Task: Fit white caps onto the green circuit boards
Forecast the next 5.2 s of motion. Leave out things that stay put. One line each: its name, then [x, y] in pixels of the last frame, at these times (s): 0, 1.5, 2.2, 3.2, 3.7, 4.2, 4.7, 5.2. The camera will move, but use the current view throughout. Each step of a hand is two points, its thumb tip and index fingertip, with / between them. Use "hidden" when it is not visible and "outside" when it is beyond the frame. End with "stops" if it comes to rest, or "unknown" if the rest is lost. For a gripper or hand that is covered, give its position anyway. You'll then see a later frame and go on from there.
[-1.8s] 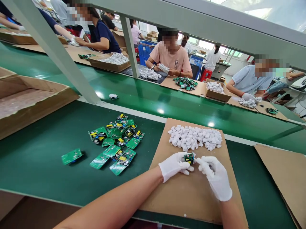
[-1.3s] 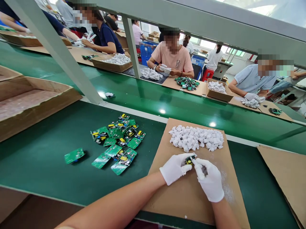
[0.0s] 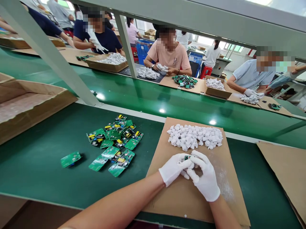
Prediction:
green circuit board: [188, 158] [190, 162] [192, 166] [195, 166] [196, 162] stops
white plastic cap: [191, 163] [190, 169] hidden hidden [197, 168] stops
left hand: [195, 161]/[194, 166] [197, 167]/[195, 167] [193, 163]/[196, 163] [196, 168]/[198, 163] [197, 168]/[198, 166] [192, 158]/[198, 162] [195, 163]/[198, 163] [197, 167]/[198, 166]
right hand: [191, 168]/[191, 158] [198, 165]/[197, 151] [197, 161]/[193, 151] [197, 162]/[193, 151] [197, 161]/[190, 154] stops

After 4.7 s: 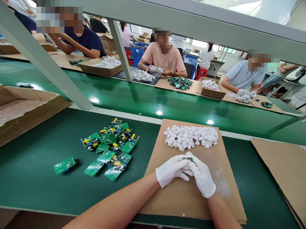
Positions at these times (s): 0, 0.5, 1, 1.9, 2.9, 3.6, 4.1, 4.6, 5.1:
green circuit board: [188, 160] [188, 160] [188, 161] hidden [115, 108] stops
white plastic cap: [187, 165] [188, 164] hidden hidden [115, 106] stops
green circuit board: hidden hidden hidden hidden hidden [182, 159] [184, 165] stops
right hand: [191, 161]/[186, 153] [191, 160]/[185, 154] [190, 162]/[186, 154] [187, 167]/[184, 153] [186, 164]/[184, 155] [192, 159]/[190, 155] [200, 150]/[199, 141] [198, 155]/[197, 149] [188, 185]/[187, 167]

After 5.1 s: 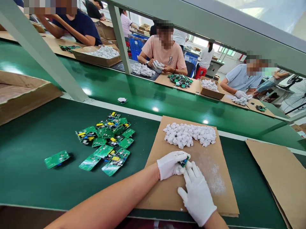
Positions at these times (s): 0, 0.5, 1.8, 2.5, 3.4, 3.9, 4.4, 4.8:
green circuit board: [184, 162] [182, 158] [181, 153] [182, 151] [184, 155] [183, 152] [184, 153] [186, 154]
left hand: [187, 155]/[189, 158] [186, 153]/[188, 155] [184, 148]/[185, 149] [183, 148]/[185, 148] [188, 157]/[190, 150] [189, 155]/[192, 153] [190, 156]/[192, 155] [190, 156]/[191, 159]
right hand: [186, 181]/[186, 164] [187, 175]/[190, 157] [187, 209]/[184, 213] [197, 157]/[194, 156] [190, 158]/[188, 155] [189, 159]/[185, 152] [189, 158]/[197, 142] [186, 159]/[190, 145]

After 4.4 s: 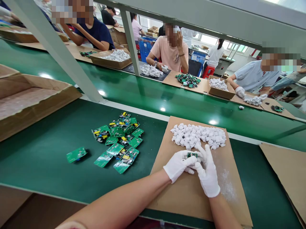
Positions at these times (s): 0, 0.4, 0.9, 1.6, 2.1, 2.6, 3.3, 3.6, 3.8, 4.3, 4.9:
green circuit board: [192, 155] [194, 157] [192, 157] [195, 160] [194, 162] [196, 163] [195, 158] stops
left hand: [198, 159]/[200, 157] [198, 159]/[199, 162] [199, 160]/[200, 162] [195, 158]/[198, 159] [195, 160]/[198, 161] [197, 162]/[201, 160] [198, 160]/[201, 162] [197, 159]/[200, 162] [198, 159]/[200, 161] [199, 162]/[197, 165] [200, 164]/[200, 164]
right hand: [197, 160]/[206, 144] [194, 162]/[198, 147] [193, 164]/[190, 158] [198, 159]/[196, 148] [196, 160]/[195, 148] [197, 160]/[196, 147] [198, 160]/[193, 151] stops

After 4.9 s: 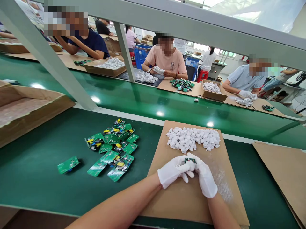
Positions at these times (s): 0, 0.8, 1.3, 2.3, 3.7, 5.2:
green circuit board: [190, 161] [190, 161] [169, 110] [102, 101] stops
white plastic cap: [190, 165] [190, 169] [143, 132] [102, 99] stops
green circuit board: hidden hidden hidden hidden [153, 135] [185, 156]
left hand: [194, 166]/[194, 166] [193, 167]/[195, 163] [174, 116]/[173, 114] [145, 124]/[147, 123] [153, 141]/[158, 131] [185, 157]/[190, 156]
right hand: [194, 160]/[188, 153] [194, 161]/[192, 150] [184, 167]/[184, 151] [184, 166]/[182, 156] [184, 166]/[181, 157] [194, 155]/[194, 146]

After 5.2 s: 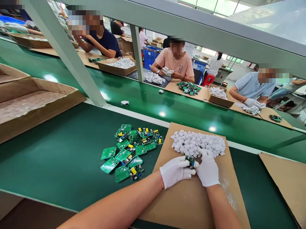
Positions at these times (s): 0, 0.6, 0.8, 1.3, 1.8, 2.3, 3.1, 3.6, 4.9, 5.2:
left hand: [191, 163]/[195, 163] [190, 163]/[194, 161] [190, 162]/[195, 160] [190, 162]/[195, 160] [190, 162]/[194, 160] [190, 162]/[194, 160] [190, 163]/[194, 160] [190, 162]/[194, 160] [195, 165]/[197, 161] [195, 168]/[196, 158]
right hand: [198, 161]/[199, 151] [202, 161]/[201, 158] [201, 161]/[200, 160] [204, 156]/[201, 155] unknown

